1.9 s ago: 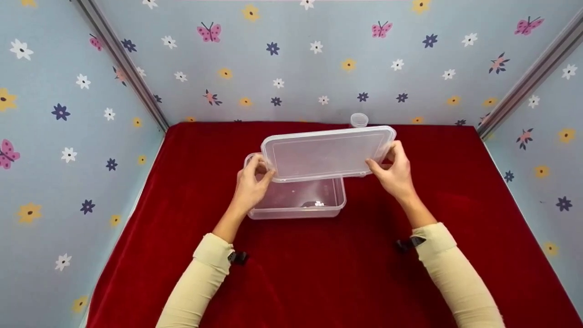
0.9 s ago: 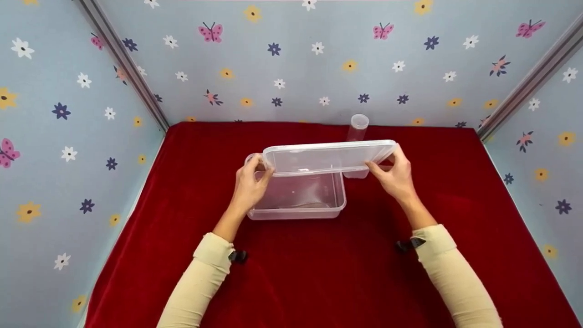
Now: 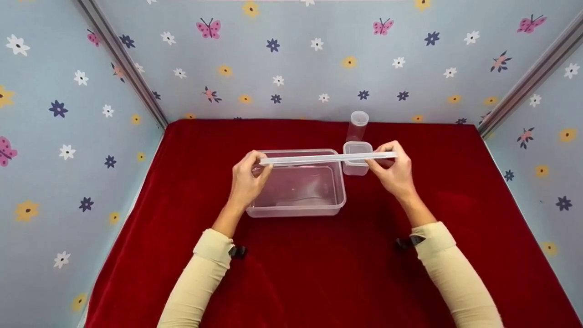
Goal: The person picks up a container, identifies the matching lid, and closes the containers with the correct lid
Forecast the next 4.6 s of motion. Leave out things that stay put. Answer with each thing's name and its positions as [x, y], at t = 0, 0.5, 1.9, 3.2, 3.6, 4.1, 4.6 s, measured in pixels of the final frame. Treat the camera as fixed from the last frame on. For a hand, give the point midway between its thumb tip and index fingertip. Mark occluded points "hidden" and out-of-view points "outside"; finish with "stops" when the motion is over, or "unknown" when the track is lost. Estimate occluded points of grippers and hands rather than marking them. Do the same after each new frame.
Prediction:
clear rectangular plastic lid: [328, 159] [328, 163] [323, 168] [319, 167] [320, 166] [324, 169] [325, 171]
right hand: [366, 154] [366, 154] [364, 155] [368, 143] [368, 140] [366, 142] [364, 149]

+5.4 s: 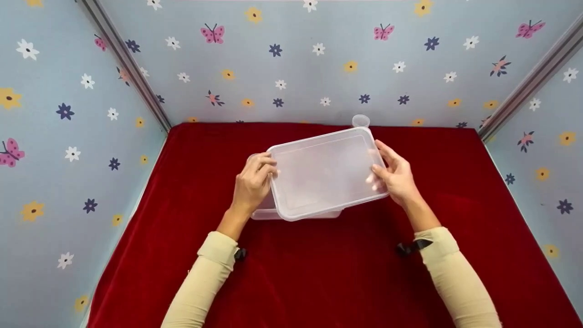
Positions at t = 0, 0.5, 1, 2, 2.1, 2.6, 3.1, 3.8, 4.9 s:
clear rectangular plastic lid: [326, 172] [328, 170] [324, 164] [313, 167] [312, 167] [305, 166] [296, 165] [293, 171] [293, 180]
left hand: [267, 167] [263, 159] [254, 154] [250, 155] [248, 155] [240, 153] [231, 153] [230, 158] [234, 168]
right hand: [368, 150] [370, 149] [368, 148] [356, 153] [355, 153] [349, 152] [340, 150] [335, 158] [333, 169]

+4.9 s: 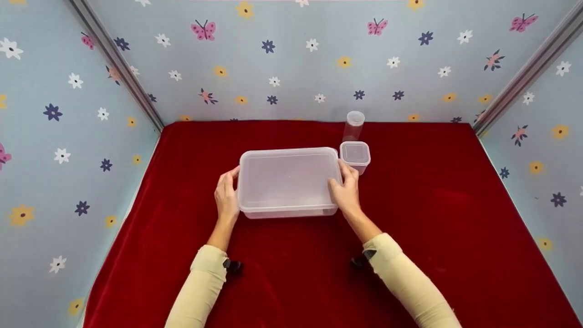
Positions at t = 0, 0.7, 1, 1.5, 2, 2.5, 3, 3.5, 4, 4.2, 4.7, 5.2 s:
left hand: [228, 167] [230, 165] [226, 162] [232, 155] [234, 158] [236, 160] [235, 158] [237, 155] [237, 156] [236, 156] [235, 161] [236, 161]
right hand: [328, 166] [328, 165] [331, 160] [329, 149] [328, 153] [329, 154] [328, 152] [327, 150] [326, 151] [327, 151] [327, 156] [328, 156]

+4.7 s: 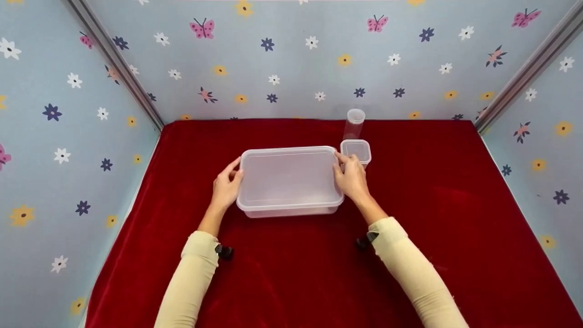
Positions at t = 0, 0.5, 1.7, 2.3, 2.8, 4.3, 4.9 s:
left hand: [235, 160] [236, 160] [235, 163] [236, 163] [236, 163] [231, 178] [233, 180]
right hand: [327, 154] [329, 154] [329, 158] [327, 161] [329, 159] [329, 169] [329, 171]

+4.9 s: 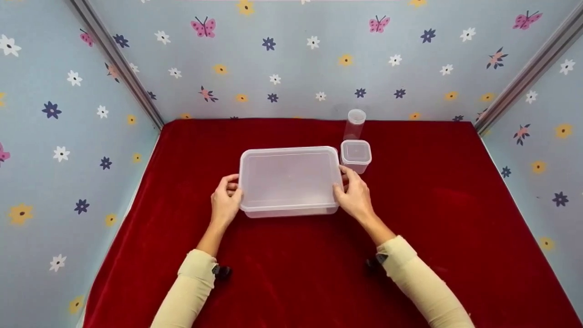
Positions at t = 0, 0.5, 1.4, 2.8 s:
clear rectangular plastic lid: [290, 178] [289, 174] [290, 155] [292, 145]
clear rectangular plastic container: [290, 185] [289, 181] [290, 163] [292, 152]
left hand: [233, 180] [231, 177] [235, 161] [239, 151]
right hand: [330, 171] [330, 168] [328, 152] [322, 150]

